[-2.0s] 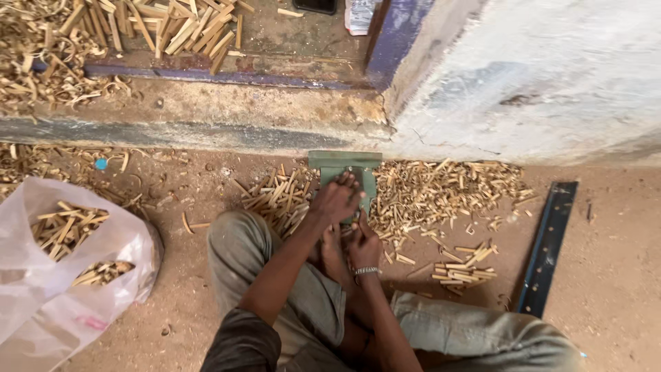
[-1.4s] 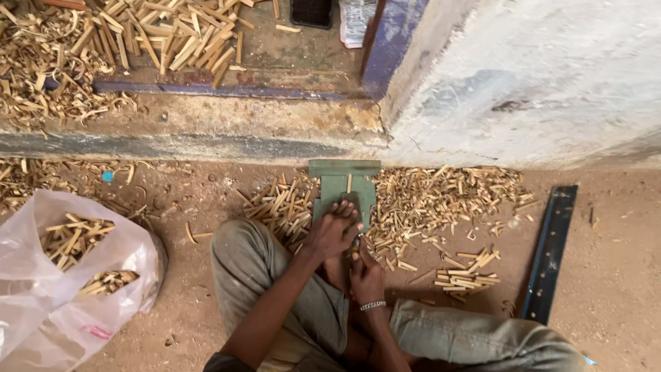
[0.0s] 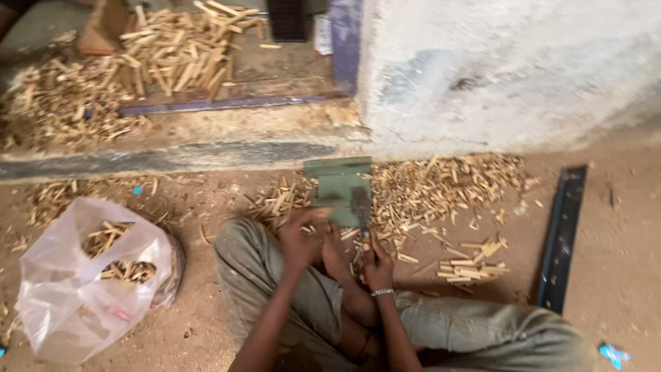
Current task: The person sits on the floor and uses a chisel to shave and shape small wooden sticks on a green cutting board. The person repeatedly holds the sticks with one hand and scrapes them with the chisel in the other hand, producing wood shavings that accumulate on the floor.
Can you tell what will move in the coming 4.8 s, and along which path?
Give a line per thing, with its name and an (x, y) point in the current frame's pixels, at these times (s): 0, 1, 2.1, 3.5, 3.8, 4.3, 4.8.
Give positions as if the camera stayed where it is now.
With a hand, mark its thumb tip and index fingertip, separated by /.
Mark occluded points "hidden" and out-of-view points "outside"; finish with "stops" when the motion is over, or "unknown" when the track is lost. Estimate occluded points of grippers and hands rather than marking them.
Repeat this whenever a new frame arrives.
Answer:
chisel with yellow handle: (364, 225) (354, 221) (357, 240) (364, 218) (368, 212) (367, 229) (368, 235)
small wooden stick: hidden (411, 229) (343, 179) stops
left hand: (319, 224)/(321, 210) (393, 232)/(400, 221) (359, 233)/(357, 217) (371, 224)/(364, 207) (375, 211)/(369, 197) (374, 237)/(371, 218) (371, 244)/(370, 225)
right hand: (365, 245)/(370, 229) (353, 250)/(361, 232) (360, 262)/(365, 241) (369, 239)/(366, 228) (370, 229)/(371, 216) (373, 249)/(374, 234) (373, 260)/(376, 247)

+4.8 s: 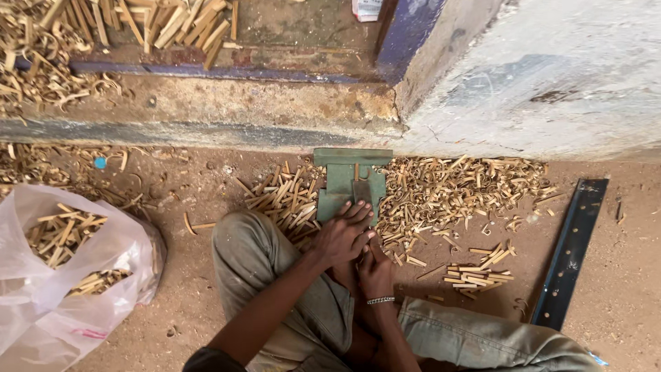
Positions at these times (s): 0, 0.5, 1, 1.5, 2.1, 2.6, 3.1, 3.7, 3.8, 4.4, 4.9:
chisel with yellow handle: (366, 222) (365, 202) (367, 221) (362, 202) (370, 219) (370, 220) (370, 222) (371, 222) (371, 223) (356, 226) (361, 217)
small wooden stick: (356, 174) (356, 174) (356, 174) (364, 173) (372, 172) (359, 216) (353, 204) (341, 163) (342, 162) (354, 171) (354, 171)
left hand: (369, 234)/(369, 213) (360, 198)/(363, 182) (372, 227)/(370, 204) (369, 199)/(369, 181) (367, 178)/(370, 162) (354, 230)/(343, 194) (353, 212)/(344, 181) (343, 164)/(338, 161) (346, 163)/(342, 164) (356, 212)/(356, 202) (358, 207)/(359, 200)
right hand: (369, 248)/(372, 234) (370, 221)/(372, 205) (369, 243)/(372, 225) (363, 216)/(365, 199) (370, 242)/(374, 223) (370, 240)/(374, 222) (370, 240)/(374, 222) (369, 243)/(374, 225) (369, 245)/(375, 225) (358, 244)/(365, 222) (365, 239)/(365, 221)

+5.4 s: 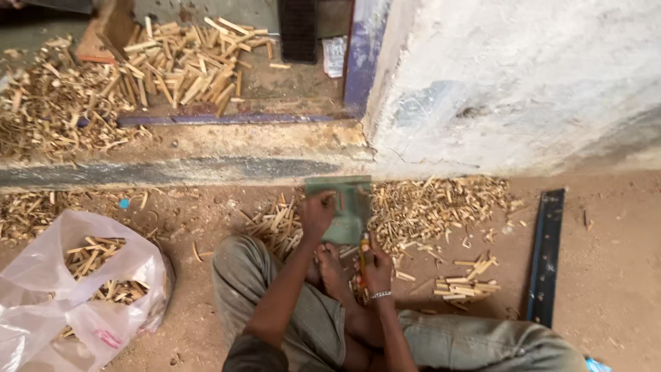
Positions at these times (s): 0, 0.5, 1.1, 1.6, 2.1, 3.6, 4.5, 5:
chisel with yellow handle: (364, 230) (368, 251) (353, 253) (350, 238) (361, 248) (346, 245) (358, 249) (362, 248)
small wooden stick: (339, 199) (340, 201) (341, 200) (341, 200) (336, 200) (328, 243) (335, 201) (340, 202)
left hand: (333, 198)/(334, 191) (335, 198)/(338, 198) (355, 251)/(350, 238) (352, 234)/(344, 222) (334, 202)/(332, 196) (320, 253)/(318, 242) (343, 198)/(334, 195) (344, 195)/(340, 196)
right hand: (366, 247)/(370, 230) (367, 273)/(373, 253) (354, 271)/(358, 251) (350, 260)/(352, 241) (363, 268)/(369, 249) (342, 270)/(355, 245) (357, 274)/(366, 254) (362, 275)/(374, 253)

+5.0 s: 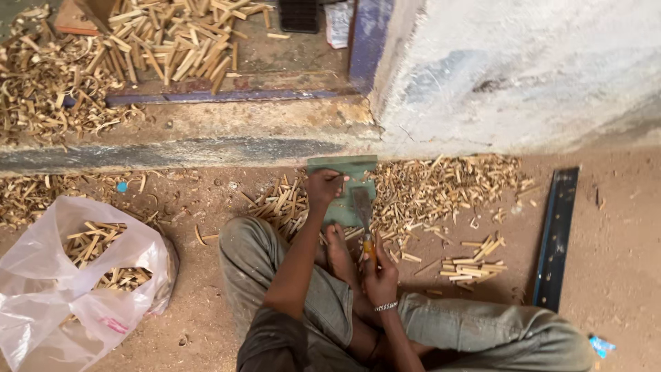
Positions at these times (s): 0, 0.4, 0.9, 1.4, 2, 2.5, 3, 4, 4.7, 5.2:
chisel with yellow handle: (366, 228) (358, 233) (358, 236) (356, 216) (362, 232) (361, 215) (361, 233) (370, 230) (348, 226) (343, 228)
left hand: (346, 175)/(343, 175) (355, 219)/(352, 212) (355, 219)/(353, 211) (351, 194)/(348, 184) (355, 217)/(355, 207) (356, 194)/(354, 188) (358, 217)/(354, 206) (347, 179)/(342, 177) (281, 217)/(272, 209) (443, 244)/(448, 236)
right hand: (366, 256)/(378, 233) (359, 257)/(367, 238) (361, 257)/(367, 241) (361, 231)/(364, 214) (364, 250)/(369, 234) (364, 228)/(369, 212) (364, 252)/(368, 235) (371, 254)/(376, 236) (348, 247)/(347, 232) (307, 242)/(313, 226)

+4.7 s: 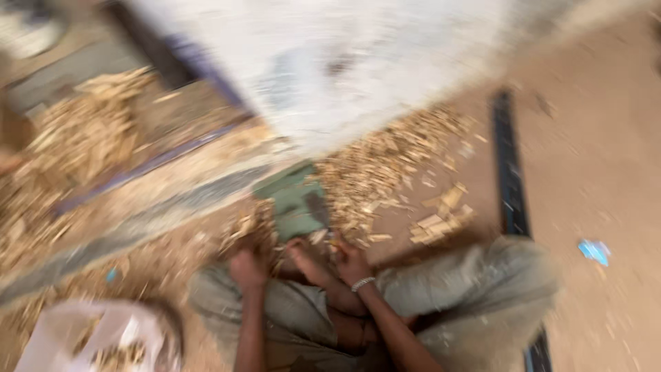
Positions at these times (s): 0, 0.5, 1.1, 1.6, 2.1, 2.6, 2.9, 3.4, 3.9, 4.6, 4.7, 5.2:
chisel with yellow handle: (328, 227) (322, 231) (323, 224) (326, 221) (356, 210) (367, 207) (365, 207) (330, 231) (338, 236) (329, 213) (325, 208) (358, 208)
small wooden stick: hidden (434, 201) (356, 221) (351, 243) (276, 195) (303, 188) (289, 193) (275, 193) (275, 193) (275, 193) (275, 193) (291, 190)
left hand: (265, 243)/(255, 240) (425, 208)/(427, 199) (362, 231)/(359, 218) (355, 252)/(353, 235) (282, 196)/(280, 195) (312, 184)/(310, 177) (299, 186)/(291, 187) (323, 227)/(318, 213) (338, 234)/(332, 217) (324, 201)/(323, 189) (323, 192)/(321, 183) (313, 180)/(310, 180)
right hand: (336, 246)/(330, 233) (293, 257)/(293, 241) (331, 249)/(332, 239) (339, 247)/(338, 237) (360, 234)/(364, 216) (367, 230)/(373, 213) (365, 232)/(372, 214) (344, 252)/(342, 232) (347, 257)/(346, 237) (335, 228)/(333, 210) (329, 218)/(328, 202) (368, 227)/(369, 210)

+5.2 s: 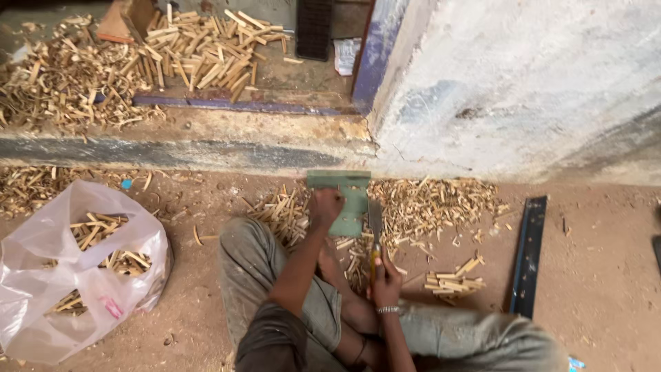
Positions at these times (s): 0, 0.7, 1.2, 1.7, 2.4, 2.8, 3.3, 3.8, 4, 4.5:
chisel with yellow handle: (375, 239) (350, 245) (346, 249) (346, 232) (356, 240) (347, 244) (341, 241) (345, 244) (341, 244) (354, 245)
small wooden stick: (340, 193) (339, 195) (339, 195) (339, 195) (346, 191) (353, 214) hidden hidden hidden hidden
small wooden stick: hidden hidden hidden hidden hidden hidden hidden (448, 271) (440, 263) (319, 200)
left hand: (346, 195)/(342, 194) (345, 232)/(347, 231) (348, 251)/(347, 235) (351, 228)/(347, 212) (343, 195)/(341, 180) (346, 222)/(348, 210) (304, 228)/(302, 214) (444, 276)/(444, 268) (434, 271)/(433, 263) (320, 197)/(320, 192)
right hand: (378, 260)/(383, 245) (352, 267)/(357, 251) (350, 269)/(354, 255) (346, 249)/(351, 236) (357, 260)/(363, 245) (345, 261)/(353, 245) (337, 264)/(347, 246) (338, 256)/(348, 241) (331, 256)/(340, 241) (348, 266)/(359, 251)

